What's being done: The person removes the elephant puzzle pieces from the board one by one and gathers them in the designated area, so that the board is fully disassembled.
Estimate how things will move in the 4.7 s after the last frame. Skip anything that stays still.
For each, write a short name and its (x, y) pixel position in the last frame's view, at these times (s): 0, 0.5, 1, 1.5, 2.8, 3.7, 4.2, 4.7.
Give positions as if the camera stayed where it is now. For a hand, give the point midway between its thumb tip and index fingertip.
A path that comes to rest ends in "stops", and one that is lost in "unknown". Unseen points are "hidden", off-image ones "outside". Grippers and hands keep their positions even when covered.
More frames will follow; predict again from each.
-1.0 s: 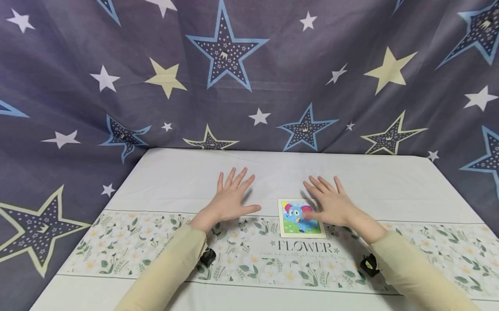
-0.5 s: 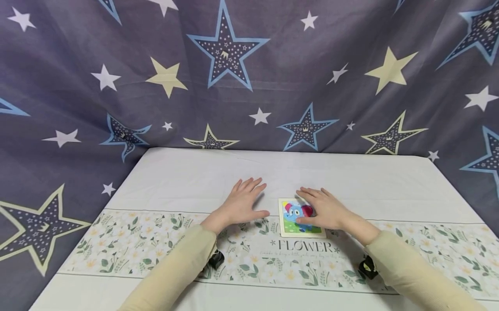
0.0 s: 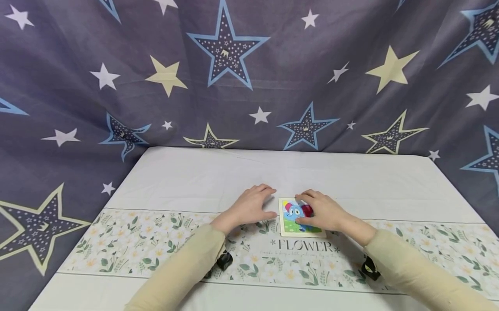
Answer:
left hand: (271, 201) (280, 207) (281, 208) (281, 208) (281, 207) stops

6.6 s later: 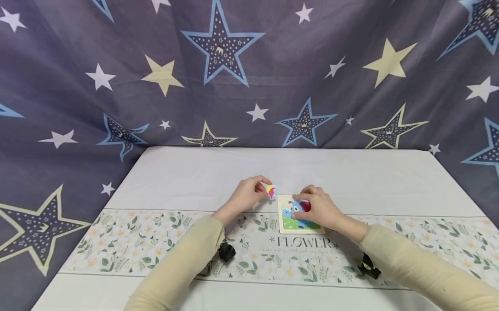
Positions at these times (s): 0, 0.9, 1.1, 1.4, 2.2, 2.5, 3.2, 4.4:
yellow and pink puzzle piece: (270, 190) (247, 184) (241, 184) (234, 184) (222, 183) (220, 184) stops
left hand: (264, 188) (241, 181) (235, 181) (228, 181) (216, 179) (212, 179) (210, 182) (209, 182)

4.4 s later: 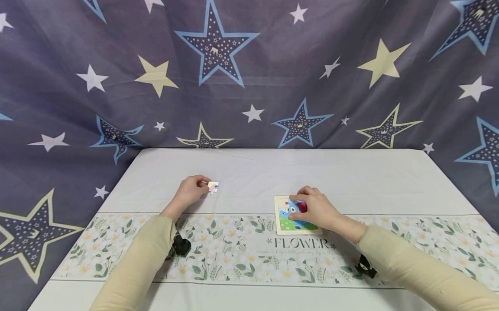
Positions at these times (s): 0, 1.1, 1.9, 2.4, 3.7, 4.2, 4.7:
left hand: (205, 184) (206, 185) (232, 189) (253, 197) (281, 210) stops

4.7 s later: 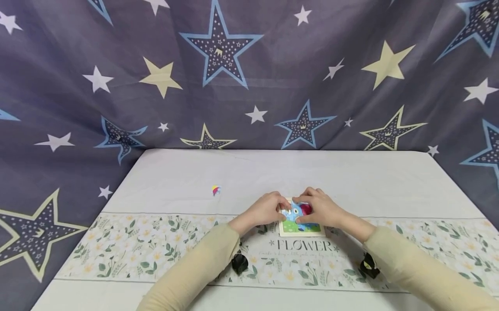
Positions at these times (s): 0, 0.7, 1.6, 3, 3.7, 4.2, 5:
light blue puzzle piece: (288, 214) (289, 214) (289, 213) (278, 208) (260, 201) (244, 197) (223, 201)
left hand: (283, 214) (283, 213) (284, 209) (271, 201) (253, 195) (238, 191) (216, 195)

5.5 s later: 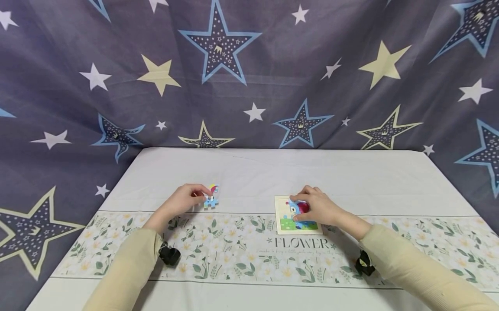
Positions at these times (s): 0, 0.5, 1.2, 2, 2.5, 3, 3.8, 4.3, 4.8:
left hand: (205, 196) (205, 198) (204, 198) (204, 198) (207, 196) (231, 200) (274, 213) (284, 220) (283, 221)

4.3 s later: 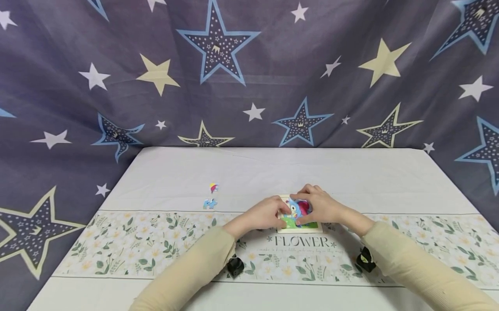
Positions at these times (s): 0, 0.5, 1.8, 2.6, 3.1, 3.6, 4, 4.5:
green puzzle piece: (288, 223) (288, 223) (289, 222) (287, 220) (280, 217) (266, 217) (255, 216) (239, 215)
left hand: (284, 219) (283, 219) (282, 219) (280, 213) (273, 209) (261, 209) (249, 208) (234, 206)

